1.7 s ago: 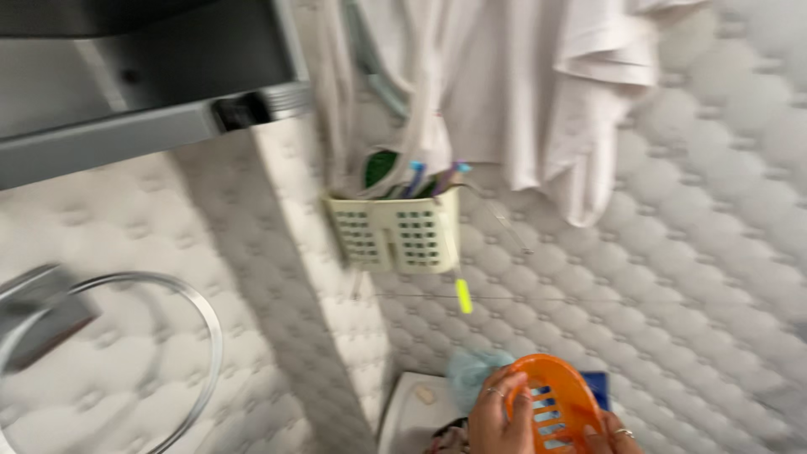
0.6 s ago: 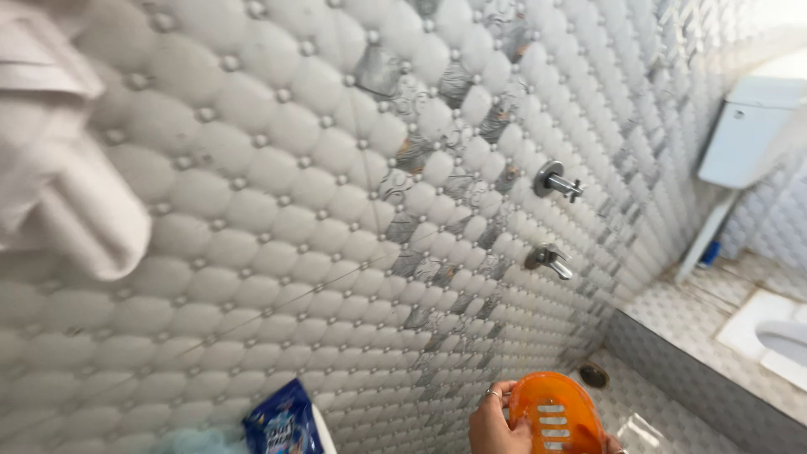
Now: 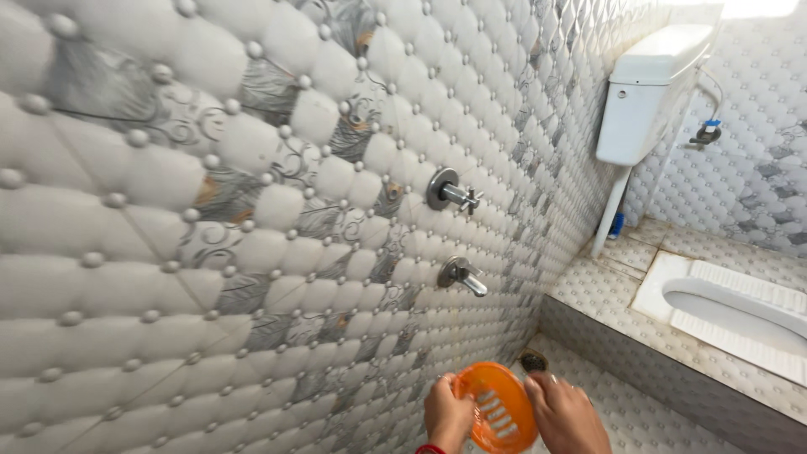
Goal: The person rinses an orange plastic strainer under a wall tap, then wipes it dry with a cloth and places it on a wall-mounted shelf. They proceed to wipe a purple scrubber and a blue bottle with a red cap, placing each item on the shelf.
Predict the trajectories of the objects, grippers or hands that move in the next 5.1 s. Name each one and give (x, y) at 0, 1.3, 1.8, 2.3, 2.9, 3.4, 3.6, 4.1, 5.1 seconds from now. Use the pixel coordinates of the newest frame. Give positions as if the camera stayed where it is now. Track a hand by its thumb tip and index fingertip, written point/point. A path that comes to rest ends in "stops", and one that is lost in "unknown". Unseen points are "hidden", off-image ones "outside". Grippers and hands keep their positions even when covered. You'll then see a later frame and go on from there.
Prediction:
orange slotted plastic strainer dish: (496, 407) (516, 324) (517, 326) (516, 305) (493, 307) (512, 329) (508, 322) (509, 319) (519, 332)
chrome tap lever handle: (465, 269) (465, 269) (465, 269) (465, 269) (465, 269) (478, 266) (479, 264) stops
left hand: (470, 395)/(460, 382) (505, 319)/(491, 306) (508, 310)/(492, 316) (511, 304)/(499, 299) (499, 300)/(499, 313) (494, 310)/(488, 312) (492, 311)/(484, 308) (489, 302)/(486, 310) (523, 337)/(518, 318)
right hand: (534, 385)/(535, 379) (536, 324)/(536, 313) (535, 336)/(541, 314) (529, 321)/(539, 300) (483, 283)/(485, 280) (484, 291)/(488, 287) (487, 271)/(493, 274) (513, 279)/(519, 273) (534, 330)/(532, 333)

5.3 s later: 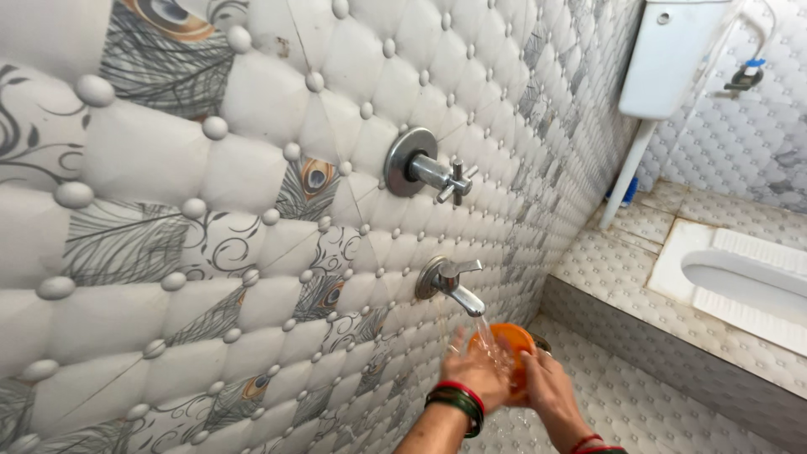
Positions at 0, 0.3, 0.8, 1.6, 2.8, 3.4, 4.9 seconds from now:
orange slotted plastic strainer dish: (507, 357) (501, 353) (507, 348) (486, 322) (497, 375) (508, 338) (511, 336)
left hand: (508, 369)/(506, 341) (503, 360)/(498, 327) (517, 368)/(520, 352) (488, 335)/(496, 329) (502, 340)/(500, 338) (476, 325)/(486, 324) (478, 313)/(487, 318)
right hand: (527, 353)/(516, 356) (523, 346)/(513, 344) (528, 339)/(521, 350) (497, 322)/(501, 303) (489, 367)/(481, 329) (519, 375)/(484, 346) (536, 348)/(526, 337)

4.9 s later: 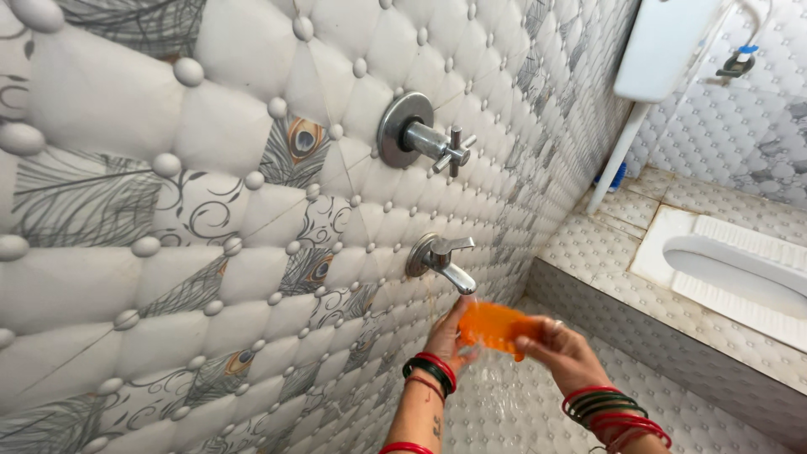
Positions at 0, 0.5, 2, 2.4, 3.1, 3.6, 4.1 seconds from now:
orange slotted plastic strainer dish: (497, 328) (502, 317) (487, 346) (478, 371) (484, 346) (483, 343) (505, 363)
left hand: (464, 305)/(473, 309) (482, 305)/(483, 304) (468, 313)/(477, 310) (469, 327)/(476, 339) (491, 315)/(484, 319) (479, 312)/(472, 319) (476, 320)/(474, 336)
right hand: (522, 341)/(512, 329) (489, 333)/(509, 302) (512, 329)/(512, 319) (467, 324)/(468, 315) (430, 259)/(455, 252) (523, 314)/(522, 303) (544, 353)/(536, 349)

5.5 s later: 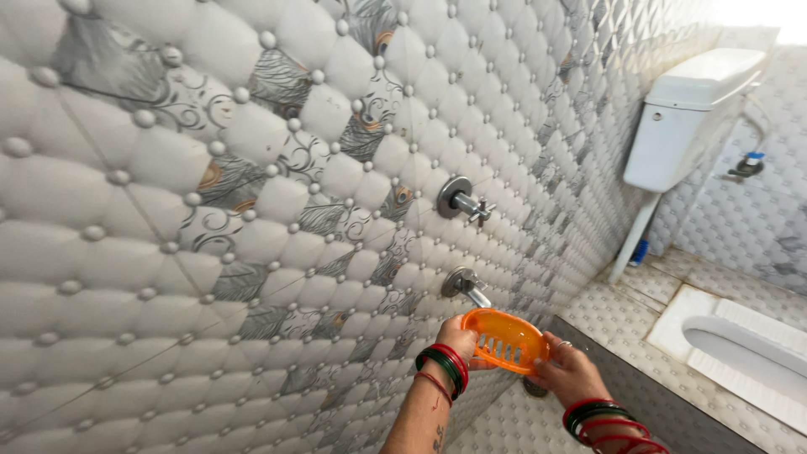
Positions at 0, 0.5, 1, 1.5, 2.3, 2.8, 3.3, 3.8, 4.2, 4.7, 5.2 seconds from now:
orange slotted plastic strainer dish: (504, 342) (451, 338) (255, 426) outside hidden hidden hidden hidden hidden hidden hidden
left hand: (478, 332)/(487, 318) (399, 322)/(418, 320) (148, 452)/(199, 420) unknown
right hand: (536, 355)/(546, 332) (496, 350)/(497, 319) (331, 411)/(326, 366) outside outside unknown

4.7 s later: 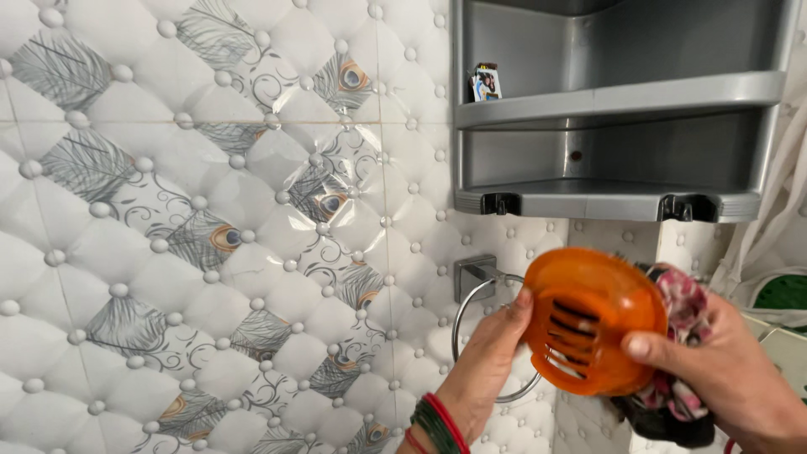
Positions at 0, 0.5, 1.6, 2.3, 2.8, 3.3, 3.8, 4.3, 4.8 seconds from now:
orange slotted plastic strainer dish: (590, 323) hidden (633, 195) (569, 212) (598, 220) (583, 223) (546, 190) (601, 208) (604, 189)
pink and black patterned cloth: (672, 359) (580, 279) (739, 181) (647, 165) (692, 182) (672, 219) (615, 272) (720, 311) (597, 317)
left hand: (519, 291)/(554, 303) (545, 277)/(561, 267) (604, 250)/(666, 197) (612, 248)/(632, 202) (613, 275)/(640, 212) (602, 280)/(623, 228) (559, 214)/(569, 195) (550, 181)/(560, 159) (581, 166)/(594, 149)
right hand: (628, 337)/(620, 303) (580, 274)/(602, 239) (732, 119)/(707, 122) (611, 175)/(613, 111) (668, 152)/(652, 115) (661, 170)/(645, 138) (611, 263)/(620, 206) (742, 255)/(712, 230) (573, 300)/(589, 244)

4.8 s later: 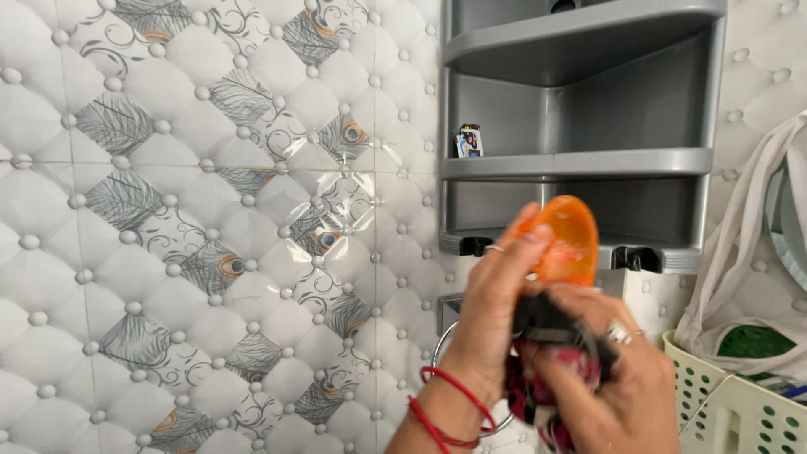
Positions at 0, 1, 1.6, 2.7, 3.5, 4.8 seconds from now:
orange slotted plastic strainer dish: (559, 252) (542, 226) (570, 214) (493, 192) (530, 197) (648, 212)
pink and black patterned cloth: (557, 366) (557, 344) (603, 306) (550, 250) (549, 297) (667, 309)
left hand: (536, 234)/(552, 216) (526, 220)/(527, 192) (493, 186)/(539, 191) (477, 190)/(456, 160) (523, 205)/(498, 183) (644, 223)/(631, 188)
right hand: (537, 350)/(549, 298) (548, 350)/(543, 304) (591, 304)/(633, 194) (526, 215)/(530, 170) (525, 265)/(562, 201) (660, 281)/(706, 222)

